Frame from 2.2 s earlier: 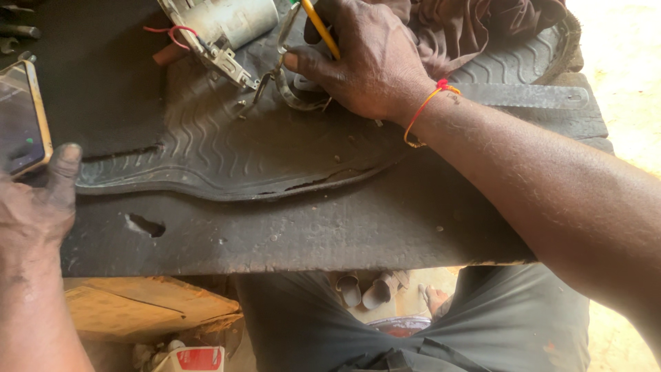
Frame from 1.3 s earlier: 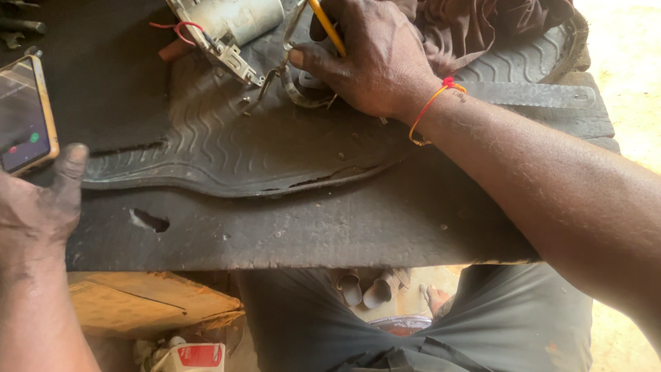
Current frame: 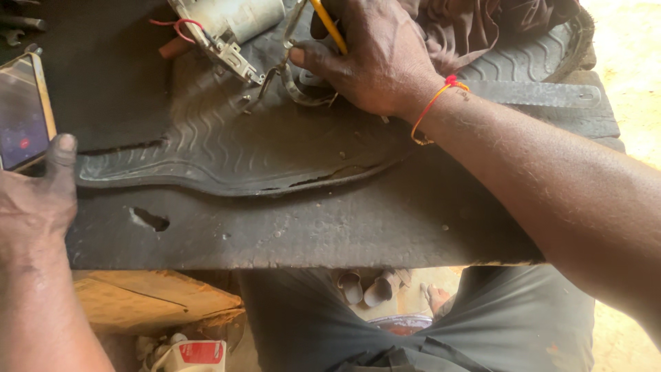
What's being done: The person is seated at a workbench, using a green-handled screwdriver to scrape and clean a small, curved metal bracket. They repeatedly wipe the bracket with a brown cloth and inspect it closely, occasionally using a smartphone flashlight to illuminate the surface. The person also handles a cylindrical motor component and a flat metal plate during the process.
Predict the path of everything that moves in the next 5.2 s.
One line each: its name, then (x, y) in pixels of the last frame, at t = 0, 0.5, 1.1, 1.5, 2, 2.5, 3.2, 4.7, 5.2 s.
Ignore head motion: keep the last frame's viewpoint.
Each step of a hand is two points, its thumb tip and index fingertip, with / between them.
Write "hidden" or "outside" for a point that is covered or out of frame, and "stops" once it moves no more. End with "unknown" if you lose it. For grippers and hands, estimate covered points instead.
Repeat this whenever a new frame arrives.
smartphone in a tan case: (21, 113) (22, 111) (35, 105) (9, 110) stops
green-handled screwdriver with yellow shaft: (317, 5) (318, 6) outside outside outside outside outside outside outside
curved metal ring bracket: (299, 79) (300, 78) (302, 80) (298, 80) (309, 78) (300, 82) (302, 81) (314, 79) (319, 80)
left hand: (71, 157)/(21, 142) (69, 166)/(19, 148) (58, 160)/(41, 141) (176, 33)/outside outside outside/(302, 0) outside/(305, 29) outside/(306, 35) (292, 30)/outside
right hand: (298, 56)/(328, 20) (297, 55)/(329, 20) (298, 53)/(333, 16) (291, 55)/(331, 25) (298, 45)/(337, 13) outside (334, 2)/outside (327, 26)/(347, 19) (320, 29)/(326, 14)

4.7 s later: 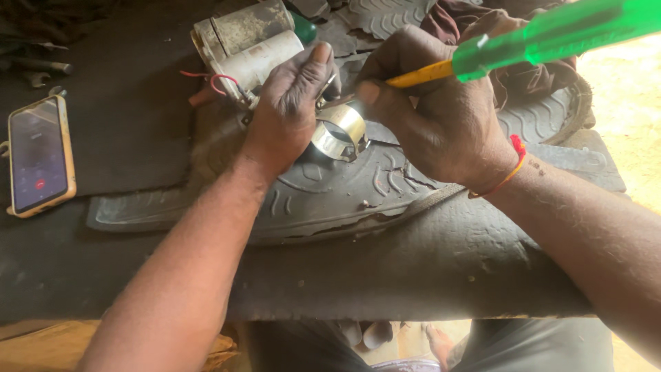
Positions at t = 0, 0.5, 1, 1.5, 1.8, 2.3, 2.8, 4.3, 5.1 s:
green-handled screwdriver with yellow shaft: (450, 68) (438, 59) (424, 61) (438, 57) (427, 26) (445, 23) (424, 13) (343, 100) (343, 100)
curved metal ring bracket: (338, 131) (338, 128) (340, 125) (338, 127) (338, 127) (342, 130) (338, 127) (345, 110) (335, 129)
left hand: (322, 51)/(332, 90) (314, 82)/(336, 47) (330, 72)/(340, 59) (330, 64)/(342, 64) (324, 68)/(340, 51) (331, 61)/(345, 63) (328, 49)/(344, 67) (316, 64)/(339, 40) (317, 42)/(335, 57)
right hand: (362, 93)/(378, 86) (355, 96)/(360, 82) (347, 91)/(354, 79) (352, 94)/(350, 82) (353, 82)/(358, 75) (356, 74)/(365, 70) (392, 46)/(393, 57) outside (396, 170)/(407, 108)

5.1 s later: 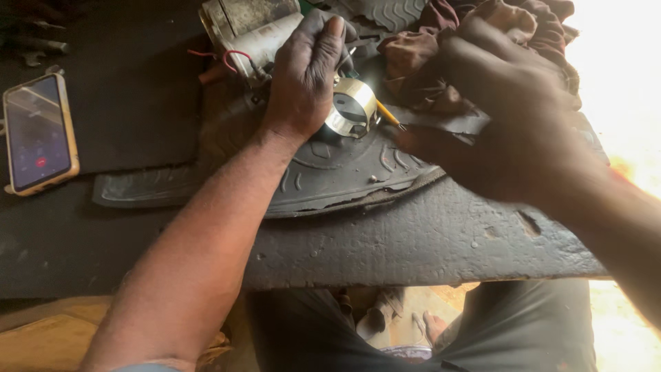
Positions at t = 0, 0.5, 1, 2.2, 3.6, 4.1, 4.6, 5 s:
curved metal ring bracket: (349, 106) (350, 90) stops
left hand: (338, 22)/(352, 38) (97, 141)/(73, 125) (81, 201)/(30, 181) (99, 179)/(46, 170) (89, 189)/(43, 178) (94, 187)/(57, 176) stops
right hand: (411, 140)/(424, 81) (367, 83)/(373, 70) (363, 84)/(369, 71) stops

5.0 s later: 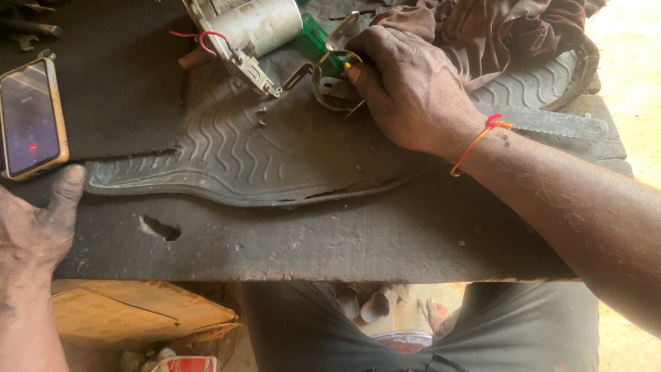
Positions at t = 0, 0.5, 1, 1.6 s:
left hand: (84, 184)/(50, 172) (79, 181)/(43, 186) (68, 153)/(49, 146) (57, 158)/(47, 166)

